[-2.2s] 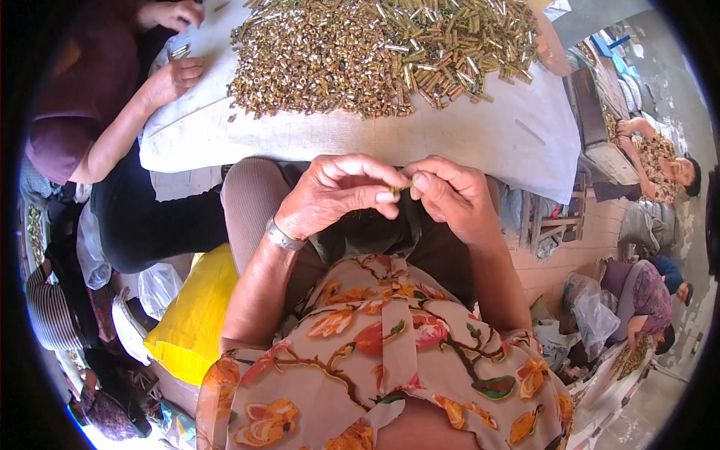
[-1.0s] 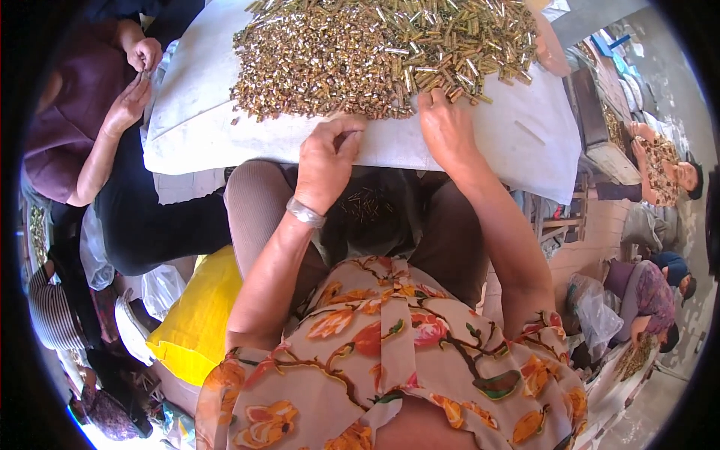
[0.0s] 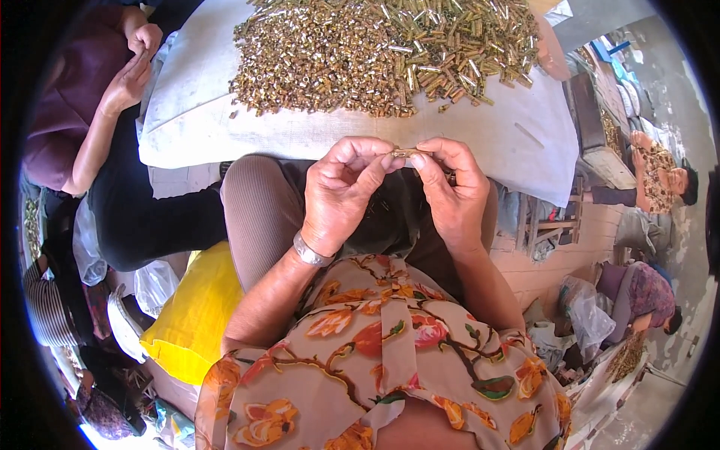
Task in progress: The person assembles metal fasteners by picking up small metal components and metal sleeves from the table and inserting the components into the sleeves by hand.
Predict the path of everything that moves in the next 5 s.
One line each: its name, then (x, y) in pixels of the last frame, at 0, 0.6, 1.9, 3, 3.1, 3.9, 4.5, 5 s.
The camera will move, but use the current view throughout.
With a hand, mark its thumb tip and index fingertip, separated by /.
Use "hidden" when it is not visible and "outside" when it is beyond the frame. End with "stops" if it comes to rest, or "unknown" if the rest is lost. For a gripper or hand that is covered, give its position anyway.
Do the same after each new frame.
brass metal sleeve: (412, 153) (406, 205) hidden hidden hidden hidden hidden hidden
brass metal sleeve: hidden hidden (411, 96) (404, 158) (404, 158) (403, 189) hidden hidden
brass metal sleeve: hidden hidden hidden hidden hidden hidden (414, 80) (416, 102)
left hand: (384, 161)/(388, 149) (393, 207)/(401, 197) (354, 112)/(352, 106) (385, 157)/(391, 148) (385, 158)/(391, 149) (386, 188)/(398, 182) (369, 113)/(367, 102) (368, 116)/(366, 110)
right hand: (420, 161)/(425, 147) (421, 187)/(406, 190) (402, 96)/(409, 93) (417, 165)/(414, 155) (417, 165)/(414, 155) (418, 181)/(404, 183) (414, 80)/(420, 86) (416, 112)/(416, 110)

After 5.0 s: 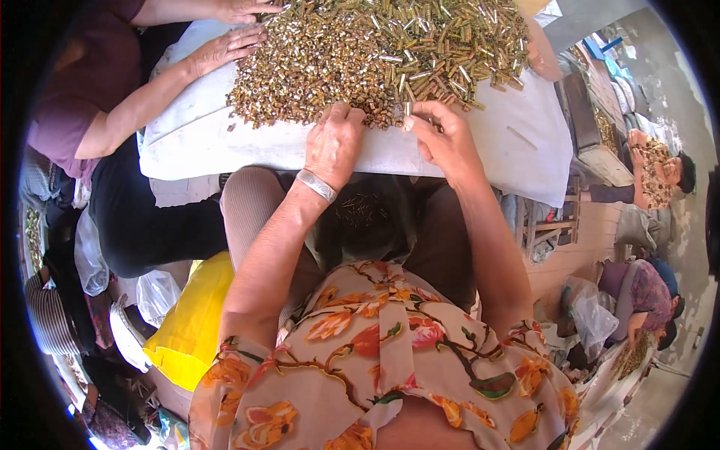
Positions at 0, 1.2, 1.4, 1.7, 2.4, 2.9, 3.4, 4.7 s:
brass metal sleeve: (407, 110) (399, 166) (396, 164) (397, 166) (390, 197) (387, 178) (385, 189) hidden
left hand: (361, 126)/(359, 120) (378, 172)/(371, 152) (378, 170)/(371, 150) (379, 171)/(376, 155) (376, 198)/(390, 185) (366, 179)/(383, 170) (362, 184)/(377, 179) (361, 155)/(362, 147)
right hand: (408, 120)/(408, 118) (407, 170)/(409, 158) (409, 171)/(407, 158) (409, 172)/(407, 159) (402, 190)/(390, 190) (404, 173)/(392, 180) (398, 195)/(388, 188) (422, 184)/(405, 181)

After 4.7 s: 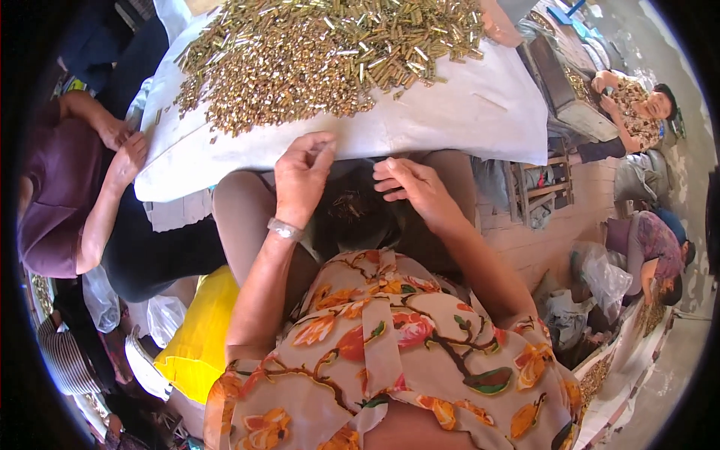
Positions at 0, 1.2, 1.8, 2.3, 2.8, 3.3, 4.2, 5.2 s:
brass metal sleeve: hidden (388, 74) (376, 152) (367, 164) (365, 180) (392, 171) hidden hidden
brass metal sleeve: hidden hidden hidden hidden hidden hidden (398, 125) (365, 160)
left hand: (332, 144)/(333, 137) (337, 121)/(339, 111) (345, 153)/(350, 143) (348, 169)/(343, 151) (353, 190)/(356, 173) (361, 173)/(369, 159) (342, 126)/(346, 118) (346, 166)/(340, 148)
right hand: (394, 159)/(380, 162) (394, 82)/(391, 69) (387, 161)/(378, 149) (380, 173)/(373, 157) (387, 178)/(377, 165) (402, 158)/(384, 166) (407, 130)/(404, 122) (383, 164)/(373, 150)

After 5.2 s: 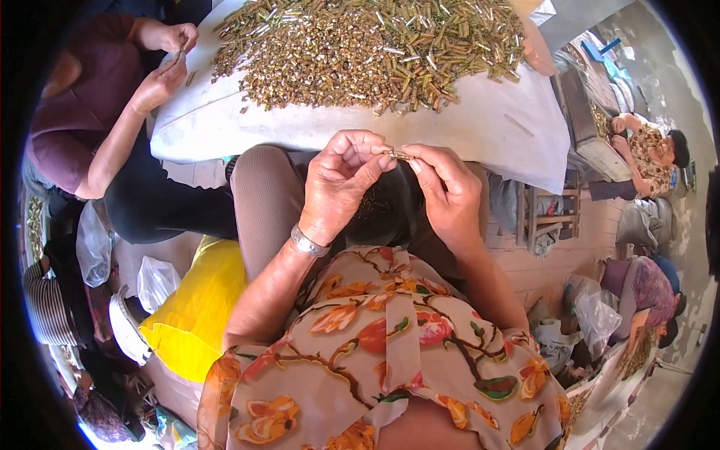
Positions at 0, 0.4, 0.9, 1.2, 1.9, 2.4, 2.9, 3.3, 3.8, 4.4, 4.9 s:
brass metal sleeve: (403, 156) (401, 166) (399, 196) (392, 177) (391, 172) hidden hidden hidden hidden hidden hidden
brass metal sleeve: hidden hidden hidden hidden hidden (439, 95) (417, 144) (414, 157) (410, 161) (404, 193) hidden
small brass cone nut: hidden hidden hidden hidden hidden hidden (390, 146) (399, 158) (397, 159) hidden hidden
left hand: (383, 159)/(379, 140) (381, 167)/(384, 151) (383, 199)/(392, 195) (374, 176)/(390, 169) (367, 167)/(386, 158) (377, 120)/(378, 114) (382, 146)/(391, 141) (388, 161)/(395, 154) (386, 161)/(393, 153) (391, 189)/(406, 181) (398, 128)/(403, 118)
right hand: (419, 164)/(413, 148) (418, 171)/(410, 156) (415, 195)/(400, 189) (409, 177)/(393, 173) (412, 169)/(393, 171) (437, 87)/(441, 88) (430, 142)/(430, 133) (425, 163)/(426, 150) (425, 170)/(427, 158) (421, 184)/(409, 182) (456, 122)/(449, 128)

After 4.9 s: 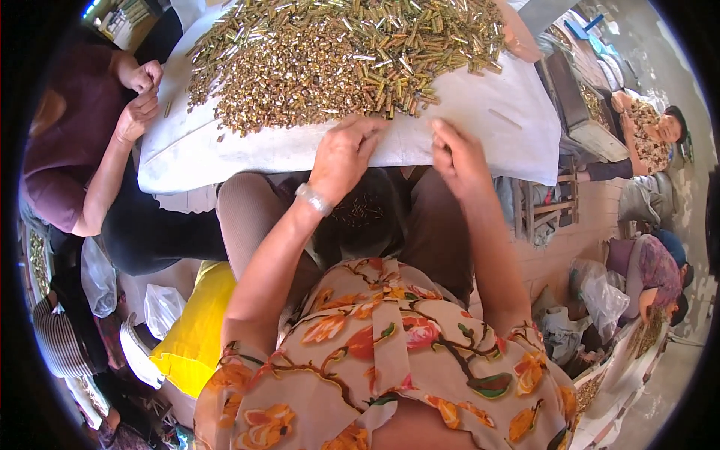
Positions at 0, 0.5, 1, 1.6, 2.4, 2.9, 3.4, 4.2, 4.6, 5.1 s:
brass metal sleeve: hidden (431, 101) (383, 175) (378, 179) (396, 187) hidden hidden hidden hidden hidden
brass metal sleeve: hidden hidden hidden hidden hidden hidden (401, 123) (394, 162) (386, 164) (385, 170)
left hand: (378, 139)/(382, 127) (377, 130)/(383, 124) (360, 178)/(359, 159) (363, 187)/(356, 160) (361, 176)/(366, 166) (369, 123)/(366, 115) (356, 127)/(357, 123) (362, 166)/(365, 153) (359, 167)/(359, 154) (362, 175)/(364, 161)
right hand: (438, 126)/(432, 133) (435, 109)/(435, 96) (402, 180)/(394, 166) (396, 186)/(390, 170) (393, 169)/(384, 175) (390, 111)/(382, 99) (412, 120)/(408, 117) (400, 169)/(403, 155) (399, 172)/(401, 156) (402, 174)/(396, 160)

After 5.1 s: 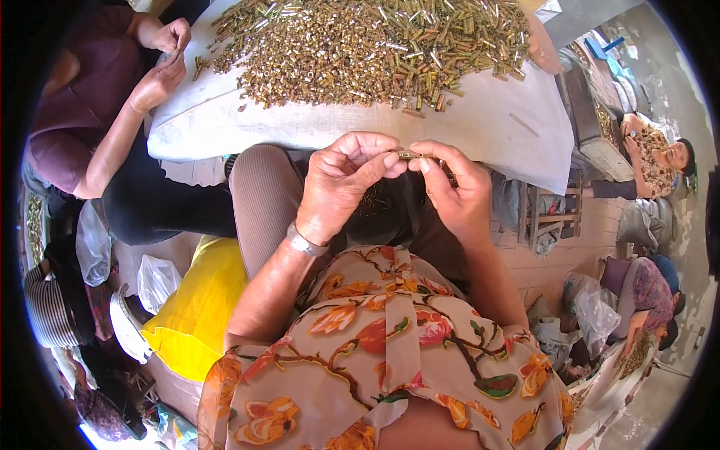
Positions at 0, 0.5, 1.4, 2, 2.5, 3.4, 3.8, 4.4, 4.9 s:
brass metal sleeve: (411, 155) (407, 182) hidden hidden hidden hidden hidden hidden hidden
brass metal sleeve: (413, 112) (413, 112) (409, 140) (406, 161) (397, 189) (325, 213) (358, 189) (368, 186) (369, 188)
small brass cone nut: hidden hidden hidden (387, 161) (379, 187) hidden hidden hidden hidden
left hand: (388, 157)/(390, 144) (392, 176)/(399, 173) (373, 127)/(376, 121) (374, 167)/(383, 155) (365, 191)/(373, 178) (298, 210)/(321, 203) (330, 186)/(351, 178) (338, 182)/(358, 175) (347, 186)/(374, 169)
right hand: (427, 161)/(423, 147) (426, 170)/(408, 178) (418, 118)/(413, 108) (419, 167)/(424, 152) (411, 196)/(414, 182) (344, 212)/(336, 207) (379, 187)/(371, 189) (387, 185)/(384, 187) (387, 186)/(379, 191)

